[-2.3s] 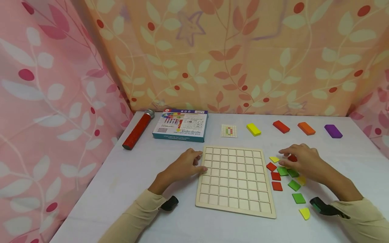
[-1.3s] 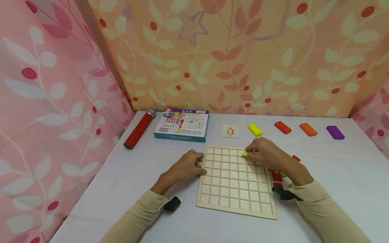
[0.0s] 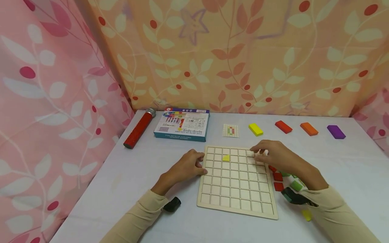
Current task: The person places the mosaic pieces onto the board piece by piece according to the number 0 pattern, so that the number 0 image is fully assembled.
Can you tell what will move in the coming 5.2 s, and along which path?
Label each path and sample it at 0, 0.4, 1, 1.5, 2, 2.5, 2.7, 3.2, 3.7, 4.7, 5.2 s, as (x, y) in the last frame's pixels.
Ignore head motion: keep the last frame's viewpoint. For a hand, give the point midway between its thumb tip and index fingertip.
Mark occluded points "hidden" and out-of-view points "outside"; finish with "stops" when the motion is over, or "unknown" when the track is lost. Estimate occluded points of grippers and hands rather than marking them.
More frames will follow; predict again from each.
yellow quarter-circle tile: (290, 166) (290, 166) (288, 163) (288, 164) (268, 158) (241, 158) stops
red square tile: (272, 169) (272, 169) (272, 169) (272, 169) (272, 169) (272, 169) (272, 169) (272, 169) (273, 166) (272, 166) (266, 158)
right hand: (252, 156) (284, 163) (287, 166) (287, 166) (266, 162) (239, 161) (239, 161) (263, 162) (272, 167) (268, 165) (263, 160)

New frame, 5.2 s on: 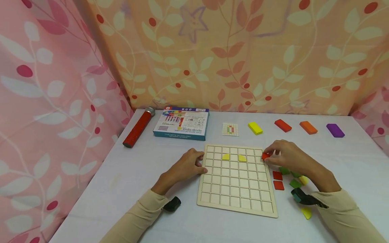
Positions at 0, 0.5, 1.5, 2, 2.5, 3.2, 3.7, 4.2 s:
red square tile: (266, 157) (234, 155) stops
red square tile: (297, 156) (297, 156) (297, 156) (297, 156) (294, 156) (252, 162) (242, 165) (243, 165)
right hand: (263, 159) (232, 158) (255, 154) (294, 159) (294, 158) (251, 165) (242, 166) (243, 167)

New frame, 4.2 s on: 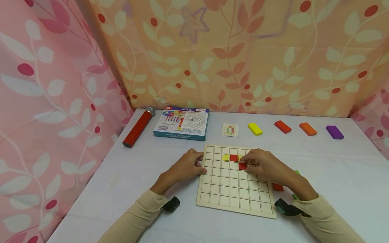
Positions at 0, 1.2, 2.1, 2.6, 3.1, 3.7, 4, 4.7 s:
red square tile: hidden (279, 175) (245, 174) stops
red square tile: (278, 187) (278, 187) (278, 187) (278, 187) (278, 187) (280, 188) (279, 185) (243, 182)
right hand: (243, 167) (277, 178) (243, 175) (240, 177) (254, 178) (276, 189) (276, 189) (240, 185)

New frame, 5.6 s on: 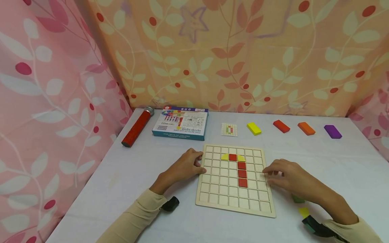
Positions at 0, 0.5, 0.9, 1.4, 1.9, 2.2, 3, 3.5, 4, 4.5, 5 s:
yellow quarter-circle tile: (302, 180) (302, 180) (304, 181) (305, 181) (261, 183) (246, 189) (242, 191) stops
green square tile: (287, 172) (287, 172) (287, 172) (287, 172) (287, 172) (287, 172) (287, 172) (287, 171) (286, 171) (283, 168) (250, 179)
right hand: (264, 180) (301, 183) (302, 184) (300, 185) (258, 188) (242, 194) (241, 193) (275, 171) (285, 172) (281, 171) (247, 183)

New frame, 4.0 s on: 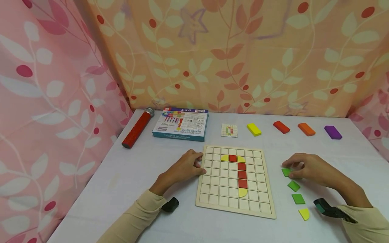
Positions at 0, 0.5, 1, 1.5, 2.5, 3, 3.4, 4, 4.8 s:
green square tile: (286, 171) (283, 169) (249, 180) (234, 191) stops
yellow quarter-circle tile: (305, 214) (305, 214) (305, 214) (305, 214) (305, 214) (306, 216) (305, 215) (282, 199) (224, 189)
right hand: (285, 173) (281, 172) (247, 183) (232, 193) (277, 202) (303, 218) (306, 219) (279, 203) (220, 194)

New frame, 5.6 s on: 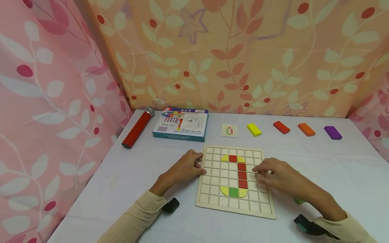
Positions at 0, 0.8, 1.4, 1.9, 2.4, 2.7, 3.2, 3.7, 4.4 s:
green square tile: hidden (296, 175) (273, 166) (229, 164) (224, 165) stops
green square tile: (294, 186) (294, 186) (294, 186) (294, 186) (294, 186) (294, 186) (294, 186) (294, 184) (254, 172)
right hand: (254, 178) (298, 178) (272, 169) (229, 166) (223, 167) (231, 167) (276, 178) (291, 184) (251, 175)

